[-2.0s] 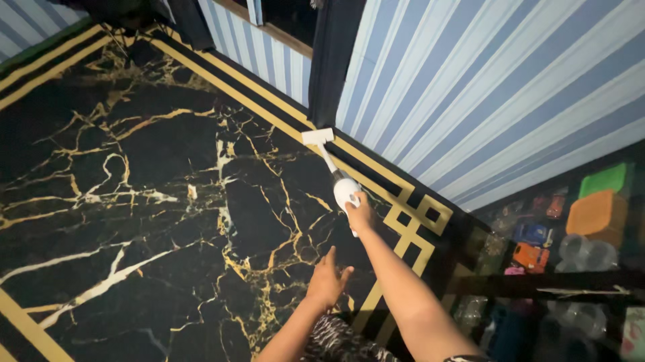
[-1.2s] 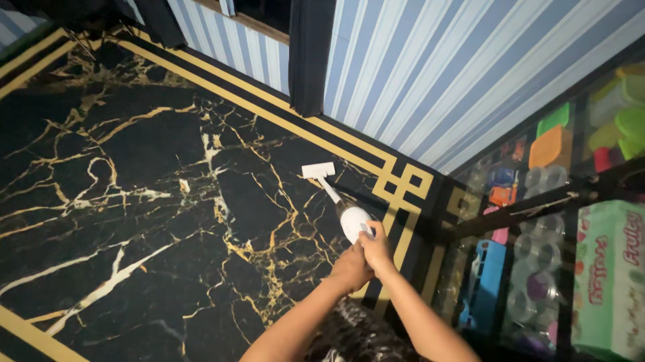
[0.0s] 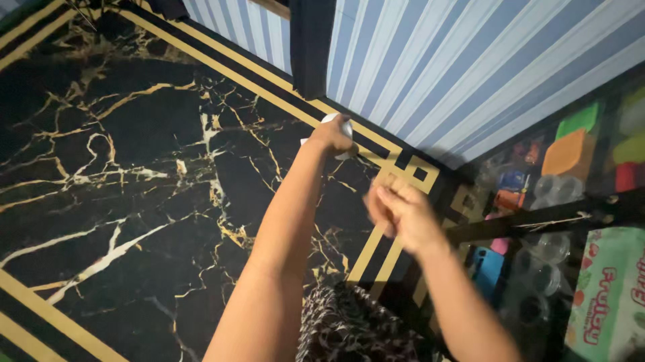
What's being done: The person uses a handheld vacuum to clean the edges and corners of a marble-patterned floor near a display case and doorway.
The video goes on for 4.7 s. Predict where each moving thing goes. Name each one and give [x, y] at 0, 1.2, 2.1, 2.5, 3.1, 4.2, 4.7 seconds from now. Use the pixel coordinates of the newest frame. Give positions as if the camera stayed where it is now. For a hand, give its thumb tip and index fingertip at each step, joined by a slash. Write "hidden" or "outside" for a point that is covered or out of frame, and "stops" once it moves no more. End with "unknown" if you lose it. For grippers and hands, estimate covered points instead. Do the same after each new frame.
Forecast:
white handheld vacuum cleaner: [336, 128] [337, 156] [351, 177] [352, 179] [345, 141] [375, 192] [366, 155]
left hand: [351, 151]/[345, 116] [340, 214]/[332, 174] [360, 233]/[349, 189] [351, 243]/[348, 200] [338, 226]/[329, 196] [372, 242]/[365, 209] [362, 241]/[352, 209]
right hand: [391, 184]/[383, 191] [341, 173]/[349, 163] [362, 197]/[369, 184] [357, 213]/[369, 195] [346, 166]/[357, 153] [378, 223]/[390, 207] [368, 179]/[379, 165]

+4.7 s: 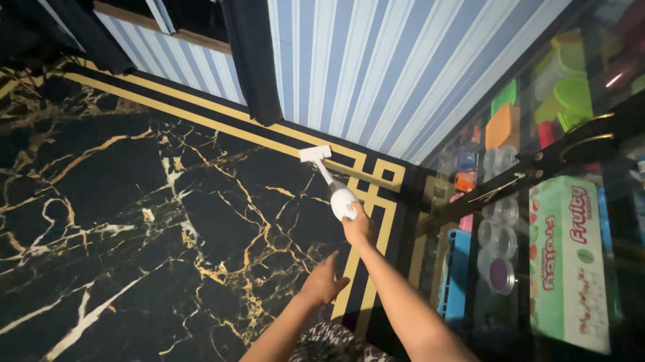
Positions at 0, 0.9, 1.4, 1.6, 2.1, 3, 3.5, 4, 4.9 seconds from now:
white handheld vacuum cleaner: [340, 195] [370, 238] [363, 236] [363, 226] [361, 206] [382, 257] [375, 228] [375, 212] [374, 315]
left hand: [346, 282]/[333, 250] [382, 299]/[370, 262] [376, 299]/[366, 258] [375, 290]/[362, 247] [367, 285]/[351, 249] [394, 335]/[384, 284] [376, 312]/[360, 274] [361, 317]/[346, 281] outside/[363, 357]
right hand: [345, 218]/[352, 203] [380, 262]/[389, 247] [368, 264]/[377, 249] [363, 250]/[373, 237] [362, 232]/[372, 218] [386, 290]/[398, 275] [376, 255]/[387, 242] [376, 238]/[387, 225] [374, 340]/[389, 325]

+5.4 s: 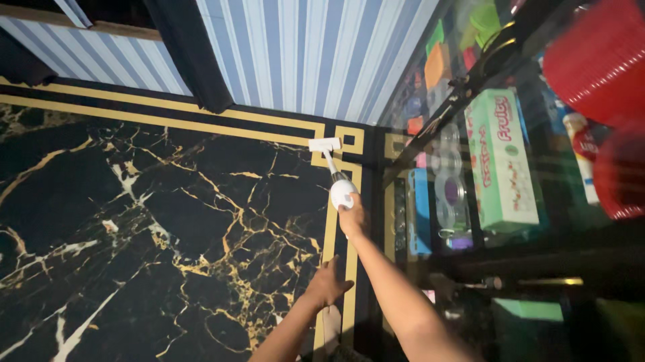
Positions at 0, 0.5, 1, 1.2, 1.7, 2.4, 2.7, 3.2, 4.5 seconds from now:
white handheld vacuum cleaner: [341, 186] [346, 172] [364, 209] [364, 223] [358, 211] [359, 167] [361, 176] [364, 212] [371, 160]
left hand: [351, 285]/[334, 255] [340, 279]/[320, 252] [353, 295]/[339, 263] [363, 304]/[350, 268] [354, 296]/[340, 265] [340, 265]/[325, 243] [342, 268]/[330, 244] [354, 287]/[340, 259] [350, 267]/[336, 248]
right hand: [341, 208]/[351, 195] [348, 196]/[358, 184] [368, 228]/[378, 214] [369, 244]/[381, 229] [362, 236]/[373, 219] [363, 189]/[373, 175] [362, 194]/[372, 180] [366, 230]/[378, 216] [371, 174]/[382, 162]

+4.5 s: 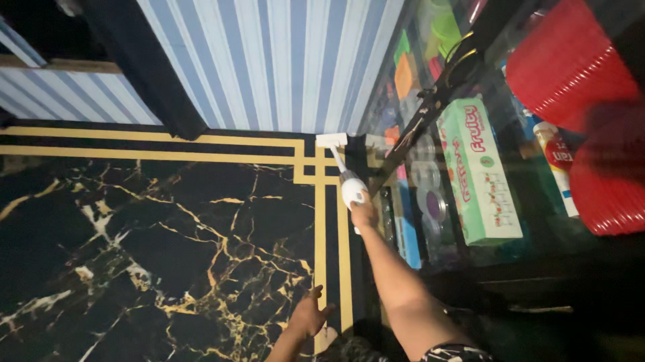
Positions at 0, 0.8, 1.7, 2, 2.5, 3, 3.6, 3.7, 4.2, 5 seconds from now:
white handheld vacuum cleaner: [351, 185] [348, 245] [353, 193] [349, 191] [356, 229] [355, 250] [357, 202] [358, 198] [354, 210] [339, 241]
left hand: [333, 305]/[318, 284] [326, 332]/[318, 306] [321, 298]/[317, 282] [322, 298]/[318, 282] [331, 322]/[326, 301] [347, 342]/[338, 307] [343, 308]/[336, 282] [343, 304]/[337, 280] [342, 309]/[329, 275] [351, 327]/[326, 282]
right hand: [351, 200]/[363, 187] [348, 263]/[362, 246] [353, 215]/[365, 200] [347, 210]/[358, 196] [356, 249]/[369, 234] [356, 273]/[369, 255] [360, 226]/[371, 208] [360, 221]/[370, 201] [358, 238]/[368, 218] [346, 266]/[355, 245]

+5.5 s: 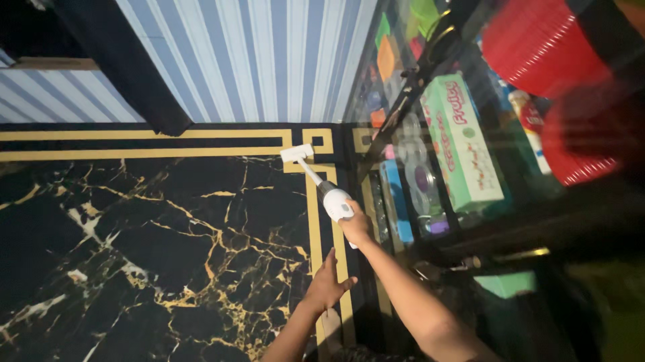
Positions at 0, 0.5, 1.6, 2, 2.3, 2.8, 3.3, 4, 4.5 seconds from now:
white handheld vacuum cleaner: [332, 196] [326, 181] [317, 234] [307, 203] [307, 186] [299, 193] [295, 241] [282, 204] [274, 183]
left hand: [356, 281]/[330, 248] [344, 289]/[321, 258] [342, 301]/[316, 272] [331, 282]/[310, 256] [324, 276]/[305, 254] [318, 290]/[300, 267] [325, 312]/[299, 283] [314, 294]/[295, 275] [310, 276]/[294, 262]
right hand: [342, 220]/[348, 200] [333, 204]/[340, 186] [323, 263]/[331, 240] [315, 229]/[321, 208] [315, 213]/[320, 193] [309, 218]/[313, 197] [307, 269]/[312, 244] [295, 230]/[299, 207] [286, 208]/[288, 187]

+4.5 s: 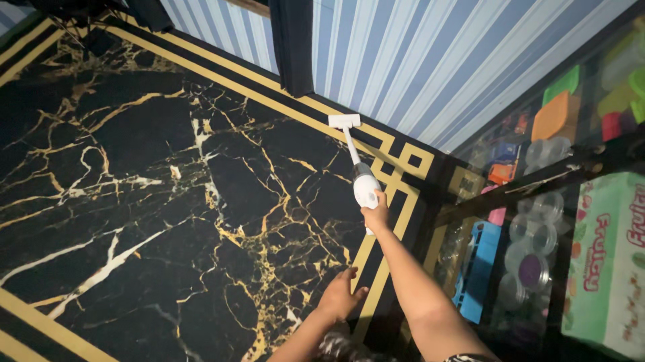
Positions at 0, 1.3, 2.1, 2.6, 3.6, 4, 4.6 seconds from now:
white handheld vacuum cleaner: [364, 180] [340, 225] [348, 160] [328, 204] [329, 181] [335, 159] [331, 210]
left hand: [364, 289]/[353, 266] [353, 319]/[340, 286] [347, 259]/[331, 235] [335, 277]/[313, 239] [351, 277]/[330, 247] [348, 265]/[326, 241] [353, 288]/[328, 251]
right hand: [364, 209]/[375, 190] [342, 254]/[355, 234] [352, 184]/[361, 164] [331, 230]/[342, 209] [335, 208]/[343, 189] [343, 183]/[349, 165] [340, 236]/[348, 213]

